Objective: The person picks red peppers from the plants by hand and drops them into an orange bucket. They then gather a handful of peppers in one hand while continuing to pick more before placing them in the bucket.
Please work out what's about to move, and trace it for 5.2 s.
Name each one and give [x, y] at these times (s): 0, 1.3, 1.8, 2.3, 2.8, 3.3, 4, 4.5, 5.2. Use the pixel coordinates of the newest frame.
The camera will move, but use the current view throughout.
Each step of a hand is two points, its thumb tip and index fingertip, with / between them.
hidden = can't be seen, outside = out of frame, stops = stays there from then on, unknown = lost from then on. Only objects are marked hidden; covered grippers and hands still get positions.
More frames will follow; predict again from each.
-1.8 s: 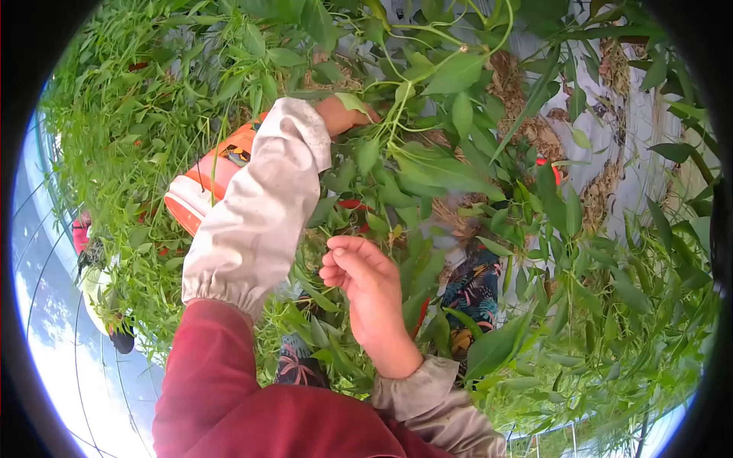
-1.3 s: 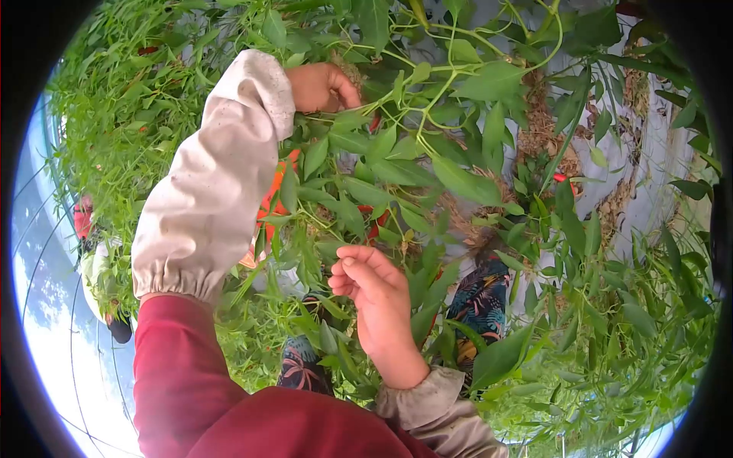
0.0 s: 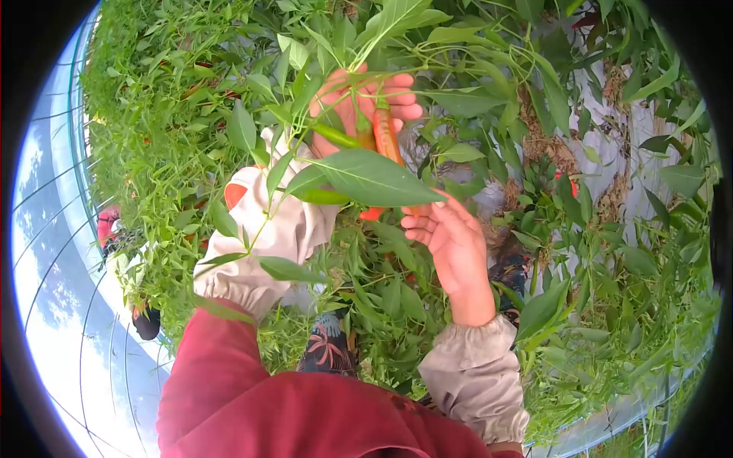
red chili pepper: hidden [381, 247] [391, 244] [290, 263] hidden hidden hidden hidden hidden
red chili pepper: hidden hidden hidden hidden [445, 290] [445, 290] [465, 271] [427, 281] [256, 222]
leafy pepper plant branch: [344, 114] [375, 291] [363, 300] [352, 314] [380, 312] [391, 312] [394, 309] [389, 310] [354, 322]
left hand: [359, 67]/[411, 78] [374, 314]/[373, 291] [386, 323]/[380, 300] [367, 323]/[362, 312] [391, 348]/[390, 331] [401, 352]/[398, 331] [396, 352]/[397, 334] [397, 351]/[397, 335] [398, 355]/[393, 340]
right hand: [439, 201]/[423, 190] [397, 283]/[401, 283] [390, 286]/[395, 289] [301, 301]/[305, 299] [459, 285]/[463, 279] [443, 338]/[447, 336] [445, 324]/[446, 322] [418, 324]/[423, 326] [344, 305]/[347, 296]

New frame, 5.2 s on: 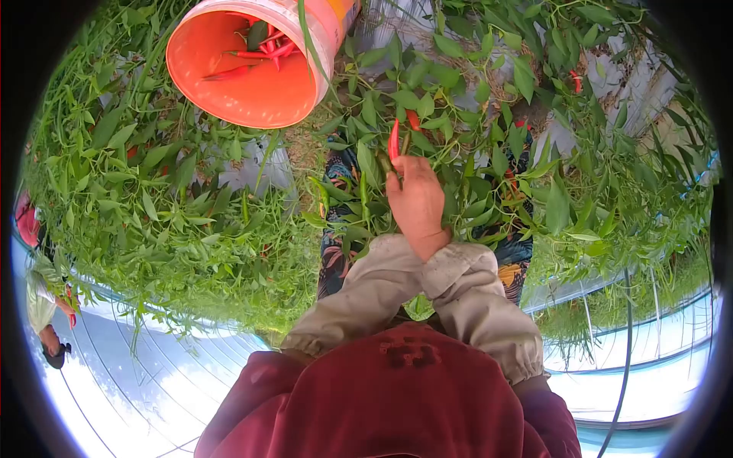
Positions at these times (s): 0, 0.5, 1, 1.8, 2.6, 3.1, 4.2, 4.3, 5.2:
red chili pepper: [394, 141] [412, 141] [418, 144] hidden hidden hidden hidden hidden hidden
red chili pepper: hidden hidden hidden hidden hidden hidden [375, 107] [375, 109] [412, 100]
leafy pepper plant branch: [378, 195] [388, 203] [396, 209] [391, 219] [389, 209] [394, 216] [382, 205] stops
left hand: [445, 228]/[436, 211] [450, 239]/[451, 216] [455, 236]/[452, 215] [470, 257]/[470, 244] [462, 249]/[459, 233] [454, 260]/[458, 245] [450, 259]/[451, 246] [448, 260]/[450, 245] [444, 259]/[448, 239]
right hand: [394, 175]/[398, 162] [423, 180]/[421, 178] [433, 182]/[430, 181] [415, 155]/[413, 137] [413, 173]/[404, 161] [403, 108]/[394, 90] [384, 140]/[385, 138] [388, 146]/[389, 140] [405, 142]/[399, 141]

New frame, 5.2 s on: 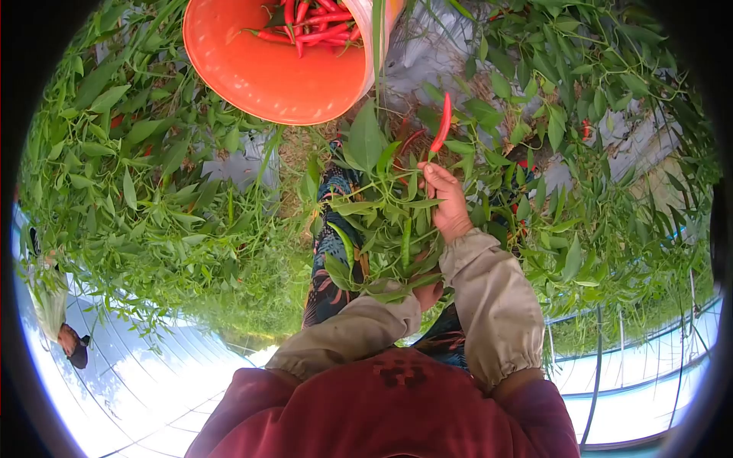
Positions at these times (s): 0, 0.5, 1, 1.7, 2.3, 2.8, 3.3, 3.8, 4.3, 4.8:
leafy pepper plant branch: [384, 223] [378, 190] [381, 204] [403, 203] [403, 209] [404, 198] [407, 192] [404, 194] [407, 196] [405, 182]
left hand: [440, 288]/[446, 269] [433, 264]/[435, 247] [430, 262]/[434, 256] [431, 259]/[432, 256] [436, 259]/[437, 254] [437, 252]/[437, 247] [439, 252]/[439, 248] [439, 254]/[440, 248] [441, 252]/[441, 248] [434, 244]/[434, 243]
right hand: [428, 168]/[420, 165] [415, 152]/[418, 152] [398, 189]/[400, 183] [491, 8]/outside [561, 83]/[567, 87] [547, 40]/[539, 25] unknown

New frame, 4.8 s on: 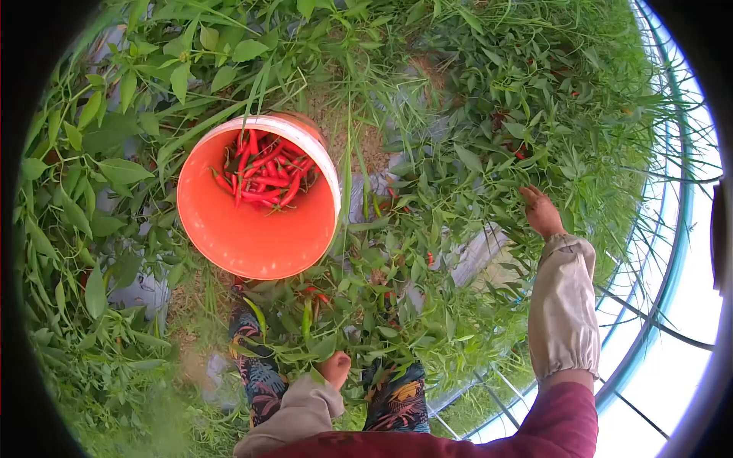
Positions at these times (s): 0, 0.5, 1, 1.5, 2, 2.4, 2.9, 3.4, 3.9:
red chili pepper: hidden hidden hidden hidden hidden [551, 100] [425, 160] hidden hidden
left hand: [349, 361]/[348, 360] [356, 361]/[350, 356] [498, 303]/[496, 296] [515, 309]/[516, 301] [514, 307]/[516, 299] [501, 316]/[503, 308] [379, 328]/[382, 322] [320, 318]/[322, 313] [514, 275]/[511, 272]
right hand: [532, 206]/[521, 187] [559, 91]/[554, 86] [512, 153]/[509, 155] [520, 109]/[520, 107] [518, 123]/[519, 126] [555, 134]/[550, 131] [483, 226]/[471, 222] [467, 308]/[467, 297] [502, 301]/[500, 298]

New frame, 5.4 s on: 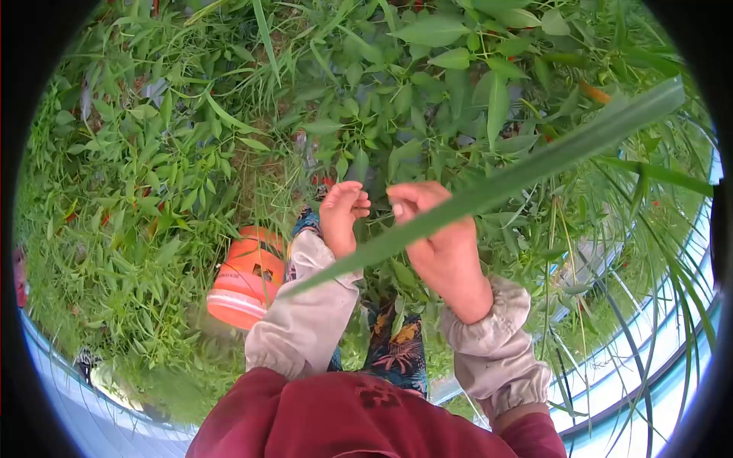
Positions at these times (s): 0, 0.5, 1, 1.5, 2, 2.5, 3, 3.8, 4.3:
red chili pepper: hidden hidden hidden hidden hidden hidden [472, 21] [482, 22] [398, 139]
left hand: [354, 191]/[358, 185] [382, 204]/[385, 201] [391, 169]/[390, 164] [403, 151]/[402, 144] [398, 139]/[397, 134] [405, 143]/[404, 137] [409, 140]/[407, 134] [409, 136]/[407, 130] [366, 122]/[371, 121]
right hand: [410, 202]/[406, 188] [418, 54]/[403, 30] [483, 43]/[473, 31] [502, 118]/[502, 107] [496, 13]/[500, 8] [493, 15]/[497, 11] [495, 4]/outside [510, 19]/[514, 14] [419, 151]/[418, 139]

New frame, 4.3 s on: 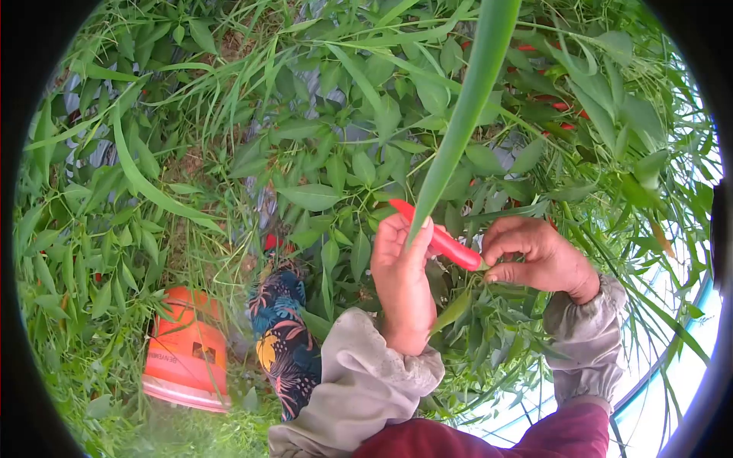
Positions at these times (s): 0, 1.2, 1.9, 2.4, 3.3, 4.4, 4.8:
red chili pepper: [441, 239] [430, 264] [434, 257] [436, 253] [419, 227] [429, 228] [413, 238]
red chili pepper: hidden [579, 163] [580, 205] hidden hidden hidden hidden
red chili pepper: hidden hidden hidden hidden hidden [469, 163] [410, 228]
left hand: [423, 222]/[421, 215] [445, 252]/[441, 240] [450, 241]/[446, 230] [480, 254]/[463, 211] [441, 227]/[432, 213] [462, 211]/[444, 199] [439, 218]/[422, 222]
right hand: [492, 280]/[495, 263] [590, 145]/[584, 140] [602, 185]/[598, 184] [472, 235]/[472, 216] [546, 75]/[551, 70] [525, 205]/[524, 190] [532, 55]/[528, 48]

